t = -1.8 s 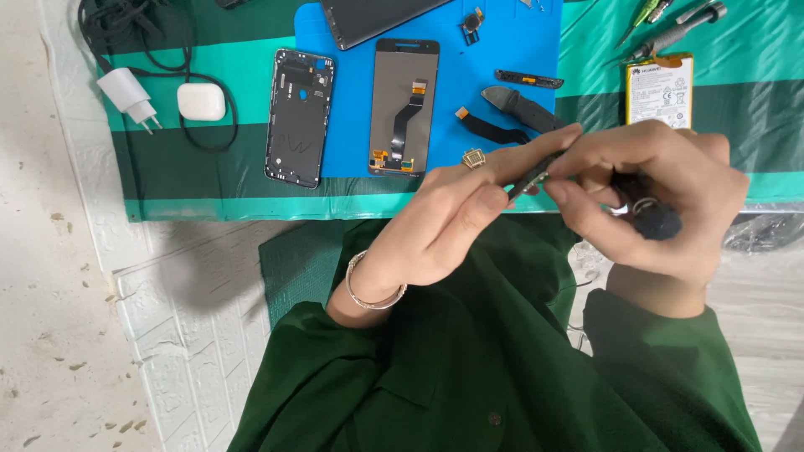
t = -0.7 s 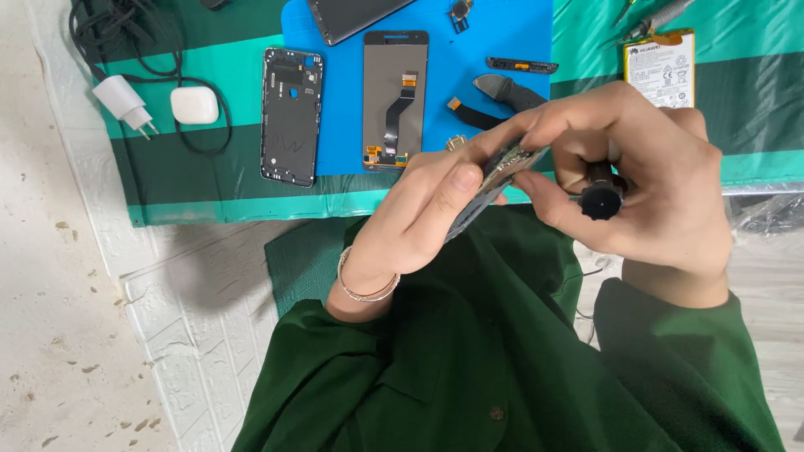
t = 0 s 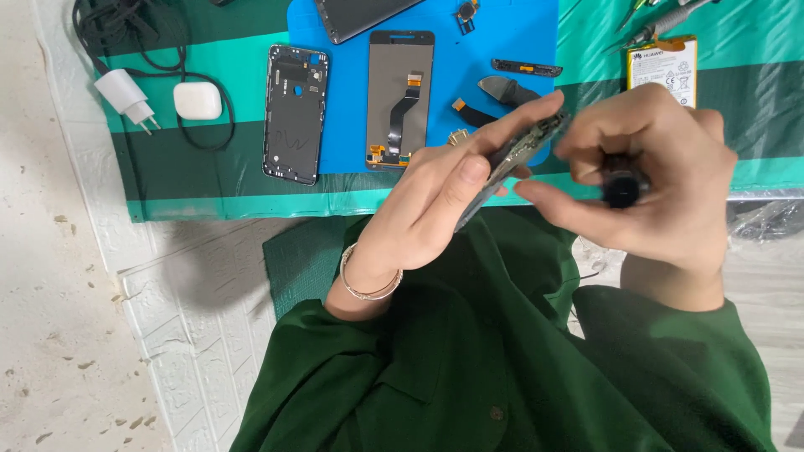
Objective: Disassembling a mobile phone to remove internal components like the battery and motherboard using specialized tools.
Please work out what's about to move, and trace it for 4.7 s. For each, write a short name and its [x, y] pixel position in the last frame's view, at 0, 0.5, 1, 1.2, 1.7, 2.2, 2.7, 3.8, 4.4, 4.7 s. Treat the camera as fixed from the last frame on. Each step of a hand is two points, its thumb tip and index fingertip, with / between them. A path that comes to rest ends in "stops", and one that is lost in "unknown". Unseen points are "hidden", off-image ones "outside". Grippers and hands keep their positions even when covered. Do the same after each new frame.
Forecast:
phone midframe with motherboard: [500, 176] [507, 154] [504, 162] [504, 162] [498, 166] [493, 166] [495, 155] [444, 185] [447, 198] [456, 166]
black precision screwdriver: [622, 180] [558, 190] [546, 212] [558, 222] [553, 233] [561, 220] [556, 210] [528, 176] [536, 169] [549, 161]
left hand: [485, 162]/[544, 108] [486, 180]/[528, 103] [483, 195]/[514, 108] [483, 202]/[515, 114] [488, 204]/[509, 127] [485, 195]/[508, 117] [476, 175]/[515, 110] [457, 147]/[487, 170] [444, 177]/[493, 131] [443, 164]/[492, 108]
right hand: [515, 181]/[577, 155] [489, 202]/[551, 142] [490, 219]/[543, 174] [539, 201]/[553, 176] [498, 219]/[532, 182] [498, 211]/[537, 174] [489, 194]/[519, 163] [483, 182]/[502, 128] [476, 192]/[509, 126] [459, 171]/[520, 81]

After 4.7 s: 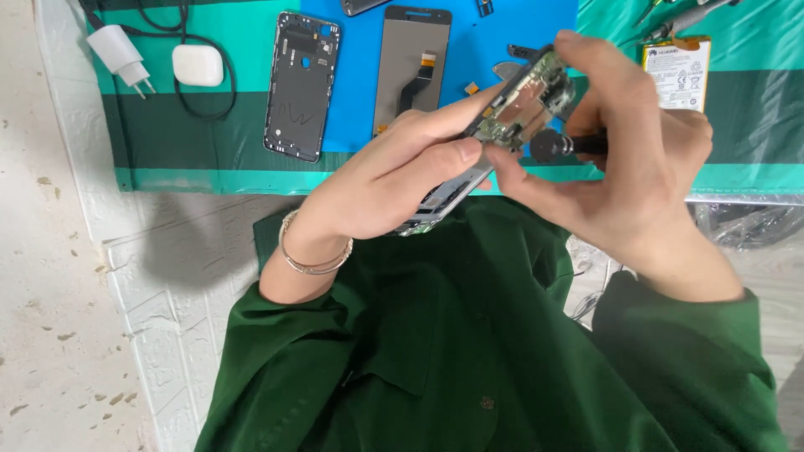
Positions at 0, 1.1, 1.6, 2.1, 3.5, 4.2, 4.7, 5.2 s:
phone midframe with motherboard: [487, 146] [495, 154] [489, 168] [527, 131] [504, 172] [498, 183] [498, 177] [494, 174]
black precision screwdriver: [583, 146] [536, 208] [547, 223] [653, 145] [703, 145] [721, 265] [620, 223] [607, 236]
left hand: [480, 140]/[531, 87] [485, 175]/[516, 90] [470, 181]/[515, 112] [529, 179]/[541, 88] [489, 202]/[472, 124] [490, 218]/[467, 149] [488, 214]/[464, 142] [483, 210]/[456, 139]
right hand: [486, 152]/[564, 59] [481, 196]/[544, 93] [481, 191]/[550, 104] [562, 174]/[619, 55] [624, 138]/[598, 128] [740, 287]/[687, 221] [616, 237]/[614, 180] [612, 240]/[608, 195]

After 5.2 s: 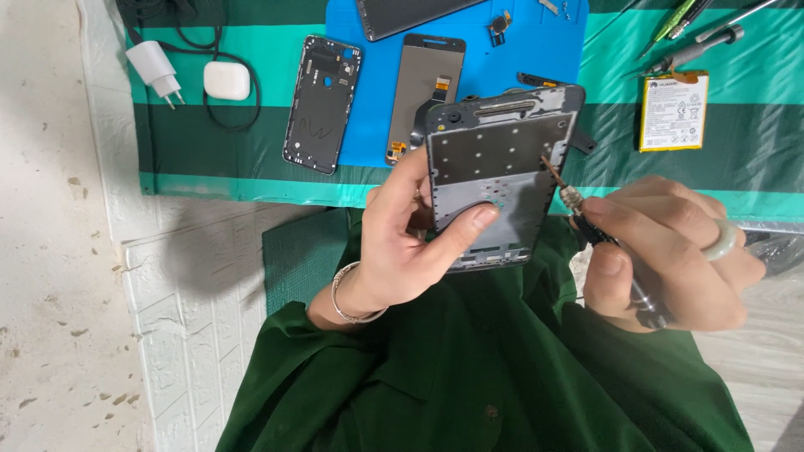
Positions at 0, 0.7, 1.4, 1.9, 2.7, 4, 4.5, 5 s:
phone midframe with motherboard: [498, 181] [486, 178] [484, 173] [484, 173] [485, 163] outside outside outside
black precision screwdriver: [601, 241] [612, 261] [604, 249] [609, 250] [602, 237] outside outside outside
left hand: [486, 214]/[463, 149] [479, 213]/[451, 149] [477, 207]/[445, 137] [477, 206]/[443, 138] [477, 194]/[453, 132] outside outside outside
right hand: [605, 244]/[602, 204] [621, 255]/[602, 222] [615, 246]/[598, 213] [619, 241]/[604, 213] [604, 231]/[596, 199] outside outside outside

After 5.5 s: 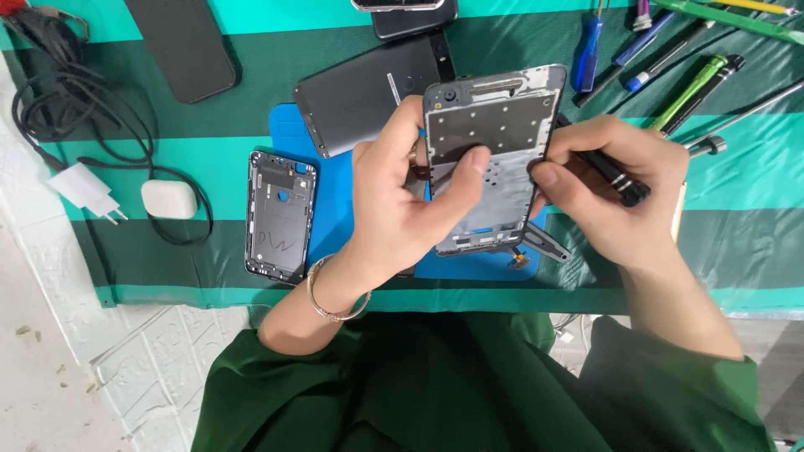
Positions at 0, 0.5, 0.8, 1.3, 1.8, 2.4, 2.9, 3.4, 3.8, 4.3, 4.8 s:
phone midframe with motherboard: [487, 163] [482, 157] [477, 177] [488, 180] [719, 284] outside [797, 376] [584, 275] [553, 221] [531, 198] [543, 175]
black precision screwdriver: [603, 166] [589, 161] [582, 194] [602, 187] [649, 238] [725, 320] [698, 310] outside [700, 175] [639, 194] [645, 164]
left hand: [479, 150]/[471, 117] [496, 150]/[475, 105] [461, 146]/[468, 121] [447, 191]/[443, 51] [698, 361]/[711, 144] unknown
right hand: [538, 161]/[552, 167] [535, 151]/[537, 148] [529, 187]/[535, 181] [543, 176]/[542, 165] [735, 241]/outside [714, 336]/[728, 273] [689, 329]/[698, 264] outside [698, 191]/[681, 152] [587, 203]/[589, 198] [600, 176]/[600, 179]

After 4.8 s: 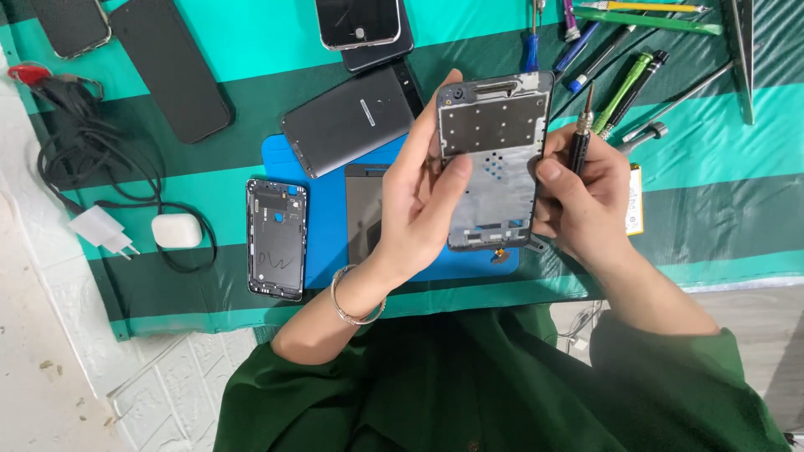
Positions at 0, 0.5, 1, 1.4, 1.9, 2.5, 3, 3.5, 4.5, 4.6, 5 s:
phone midframe with motherboard: [492, 163] [497, 168] [497, 173] [498, 175] [496, 182] [491, 186] [490, 206] [476, 205] [453, 192] stops
black precision screwdriver: [579, 146] [578, 141] [587, 159] [590, 163] [581, 172] [573, 190] [558, 226] [560, 231] [538, 213] [529, 212] [488, 230]
left hand: [461, 160]/[448, 86] [479, 174]/[450, 90] [476, 175]/[450, 95] [479, 186]/[454, 100] [482, 180]/[459, 106] [486, 181]/[454, 89] [495, 223]/[513, 107] [452, 192]/[519, 113] [416, 187]/[447, 135] [411, 172]/[481, 109] [406, 184]/[414, 180]
right hand: [543, 160]/[547, 164] [547, 159]/[547, 161] [550, 176]/[550, 173] [551, 181]/[550, 178] [543, 192]/[550, 191] [525, 219]/[539, 214] [519, 250]/[528, 216] [538, 239]/[532, 217] [534, 217]/[548, 193] [522, 219]/[543, 198] [487, 236]/[489, 223]

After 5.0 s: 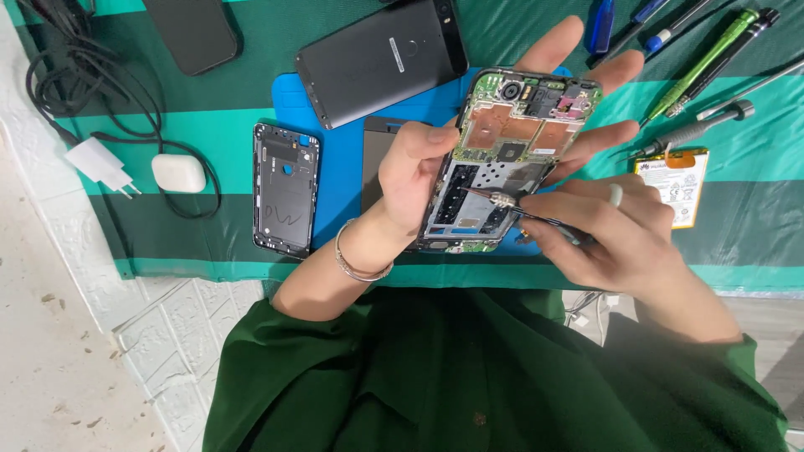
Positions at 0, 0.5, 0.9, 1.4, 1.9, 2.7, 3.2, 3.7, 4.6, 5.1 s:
phone midframe with motherboard: [500, 166] [497, 163] [492, 163] [470, 195] [508, 190] [504, 146] [501, 131] [500, 150] [517, 182] [534, 207]
black precision screwdriver: [533, 213] [538, 220] [747, 107] [640, 104] [745, 79] [721, 126] [740, 98] [709, 139] [711, 180] [646, 201]
left hand: [441, 147]/[452, 144] [456, 108]/[566, 28] [457, 107]/[536, 19] [459, 122]/[500, 123] [478, 94]/[595, 109] [460, 53]/[562, 57] [455, 42]/[555, 43] [454, 88]/[549, 51] [476, 105]/[579, 109] [513, 135]/[609, 140]
right hand: [531, 220]/[536, 205] [546, 224]/[540, 210] [754, 134]/[744, 80] [613, 124]/[590, 122] [695, 81]/[678, 85] [690, 121]/[666, 117] [711, 99]/[679, 106] [679, 139]/[653, 139] [643, 171]/[665, 138] [560, 196]/[634, 130]

